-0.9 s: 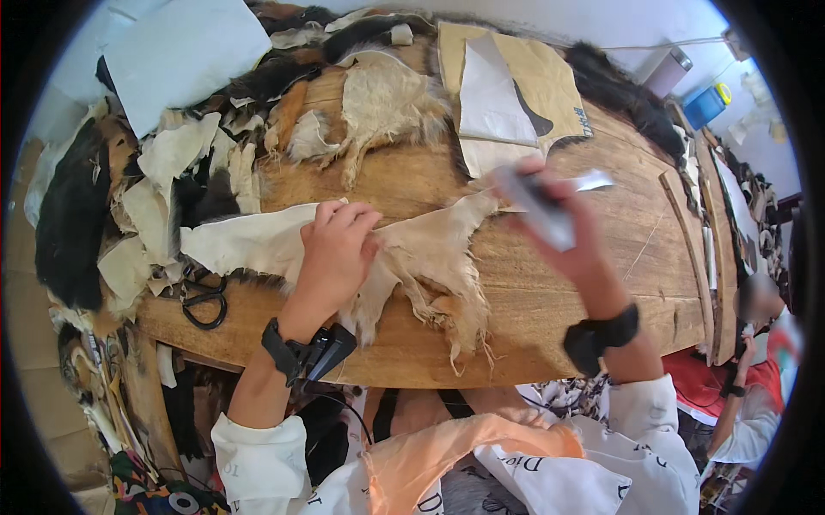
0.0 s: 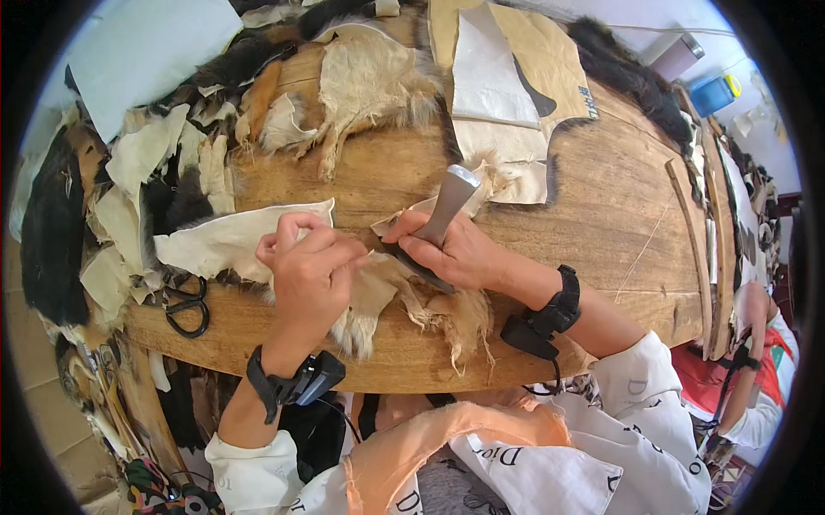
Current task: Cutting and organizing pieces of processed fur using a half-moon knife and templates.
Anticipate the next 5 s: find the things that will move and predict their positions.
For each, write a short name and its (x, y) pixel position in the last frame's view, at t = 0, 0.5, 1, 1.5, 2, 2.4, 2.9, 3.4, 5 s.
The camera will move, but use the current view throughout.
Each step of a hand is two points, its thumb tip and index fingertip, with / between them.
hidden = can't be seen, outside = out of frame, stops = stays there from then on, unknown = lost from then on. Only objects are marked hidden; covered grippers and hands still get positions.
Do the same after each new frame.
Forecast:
half-moon knife: (432, 232) (458, 235) (396, 212) (368, 208) (395, 244) (567, 205) (505, 246) (516, 236) (627, 196)
ragged tan fur pelt: (445, 257) (449, 270) (477, 231) (469, 235) (469, 235) (469, 235) (456, 218) (462, 203) (494, 222)
long white-backed fur strip: (239, 239) (239, 239) (224, 240) (224, 237) (168, 200) (226, 210) (226, 210) (226, 210) hidden
cream fur offcut: (363, 303) (358, 294) (341, 266) (346, 275) (143, 178) hidden hidden hidden hidden
small tan fur scrap: hidden hidden hidden hidden hidden (386, 244) (386, 244) (404, 250) hidden
smooth cream hide piece: (144, 148) (144, 148) (144, 148) (144, 148) (144, 148) (144, 148) (144, 148) (144, 148) (99, 133)
left hand: (348, 260)/(359, 257) (334, 273)/(332, 253) (313, 200)/(307, 180) (310, 222)/(315, 210) (114, 195)/(114, 187) (392, 296)/(387, 291) (466, 325)/(460, 297) (453, 299)/(451, 291) (76, 179)/(68, 177)
right hand: (407, 242)/(395, 238) (437, 245)/(420, 242) (383, 185)/(362, 191) (358, 205)/(356, 204) (363, 249)/(358, 247) (517, 181)/(489, 180) (466, 262)/(454, 258) (477, 263)/(467, 259) (629, 206)/(631, 191)

